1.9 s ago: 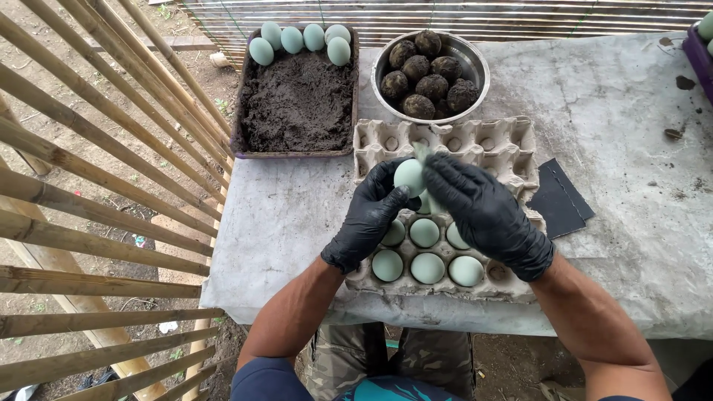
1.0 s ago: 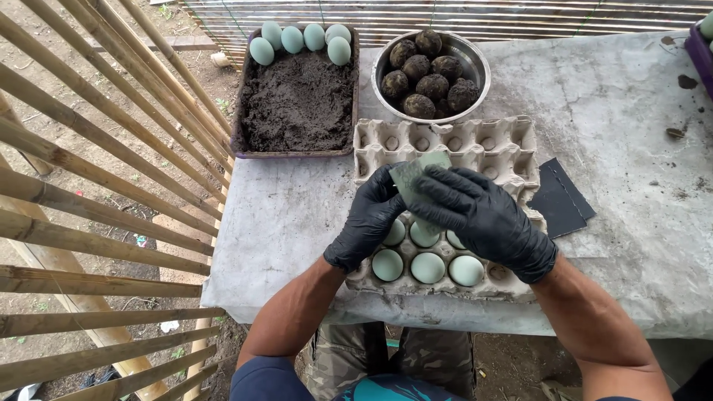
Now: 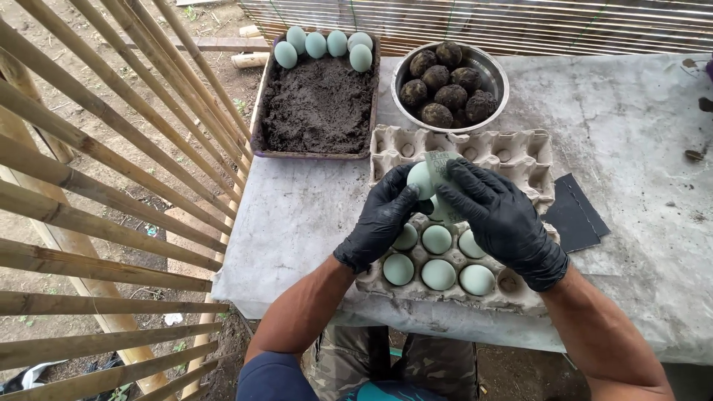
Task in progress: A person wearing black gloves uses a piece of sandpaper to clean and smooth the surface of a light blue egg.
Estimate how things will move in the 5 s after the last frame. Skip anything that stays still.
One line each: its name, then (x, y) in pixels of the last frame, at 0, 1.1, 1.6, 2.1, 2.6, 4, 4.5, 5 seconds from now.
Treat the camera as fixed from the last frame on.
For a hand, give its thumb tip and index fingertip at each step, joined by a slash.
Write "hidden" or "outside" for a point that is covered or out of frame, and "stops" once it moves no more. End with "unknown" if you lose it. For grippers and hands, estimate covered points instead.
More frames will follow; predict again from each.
green-backed sandpaper piece: (444, 185) (440, 198) (444, 194) (447, 191) (442, 194) (448, 184) (434, 195) (444, 186)
left hand: (418, 183)/(424, 164) (416, 180)/(427, 161) (417, 181)/(429, 160) (415, 186)/(428, 164) (417, 182)/(431, 161) (421, 187)/(432, 164) (416, 183)/(428, 161) (438, 204)/(428, 165)
right hand: (464, 209)/(437, 190) (457, 217)/(431, 196) (458, 216)/(437, 189) (458, 216)/(437, 187) (457, 218)/(432, 197) (457, 217)/(434, 195) (446, 233)/(420, 219) (463, 215)/(439, 197)

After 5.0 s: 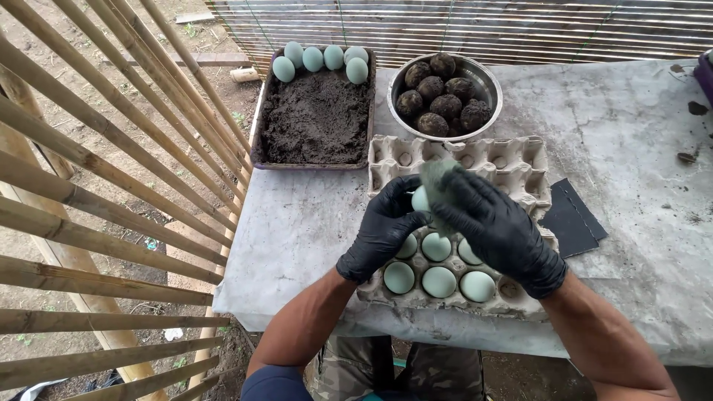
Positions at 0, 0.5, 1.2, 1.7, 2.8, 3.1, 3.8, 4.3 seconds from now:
light blue egg: (426, 200) (430, 206) (435, 208) hidden (417, 195) (416, 193) stops
left hand: (435, 212)/(425, 174) (440, 219)/(430, 176) (445, 227)/(434, 183) (436, 207)/(428, 172) (431, 209)/(413, 169) (419, 198)/(420, 166) (420, 202)/(408, 163) (420, 202)/(409, 174)
right hand: (460, 222)/(436, 205) (459, 229)/(435, 210) (457, 217)/(438, 194) (449, 237)/(425, 218) (451, 235)/(426, 220) (445, 233)/(421, 222) (455, 225)/(433, 200) (446, 239)/(429, 235)

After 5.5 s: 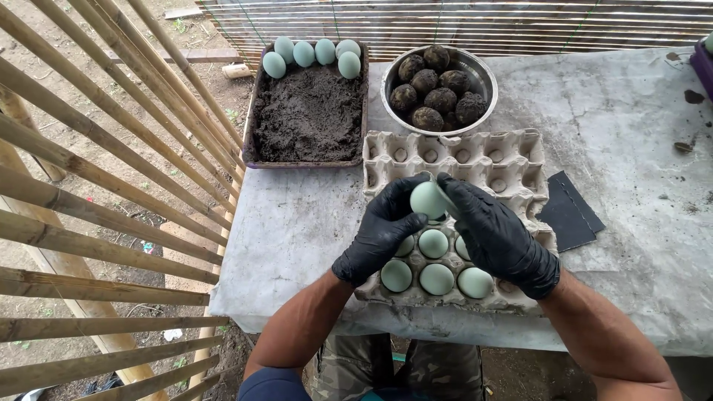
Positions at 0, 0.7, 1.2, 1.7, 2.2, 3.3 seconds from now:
light blue egg: (428, 200) (422, 194) (420, 190) (415, 192) (406, 188) (378, 165)
green-backed sandpaper piece: (448, 200) (441, 182) (430, 200) (425, 199) (440, 204) (533, 166)
left hand: (433, 218)/(427, 179) (413, 200)/(422, 180) (415, 194)/(420, 176) (432, 207)/(415, 169) (424, 205)/(397, 166) (383, 175)/(365, 150)
right hand: (450, 222)/(441, 185) (456, 216)/(438, 187) (446, 228)/(418, 215) (440, 237)/(414, 222) (439, 228)/(429, 195) (577, 154)/(571, 136)

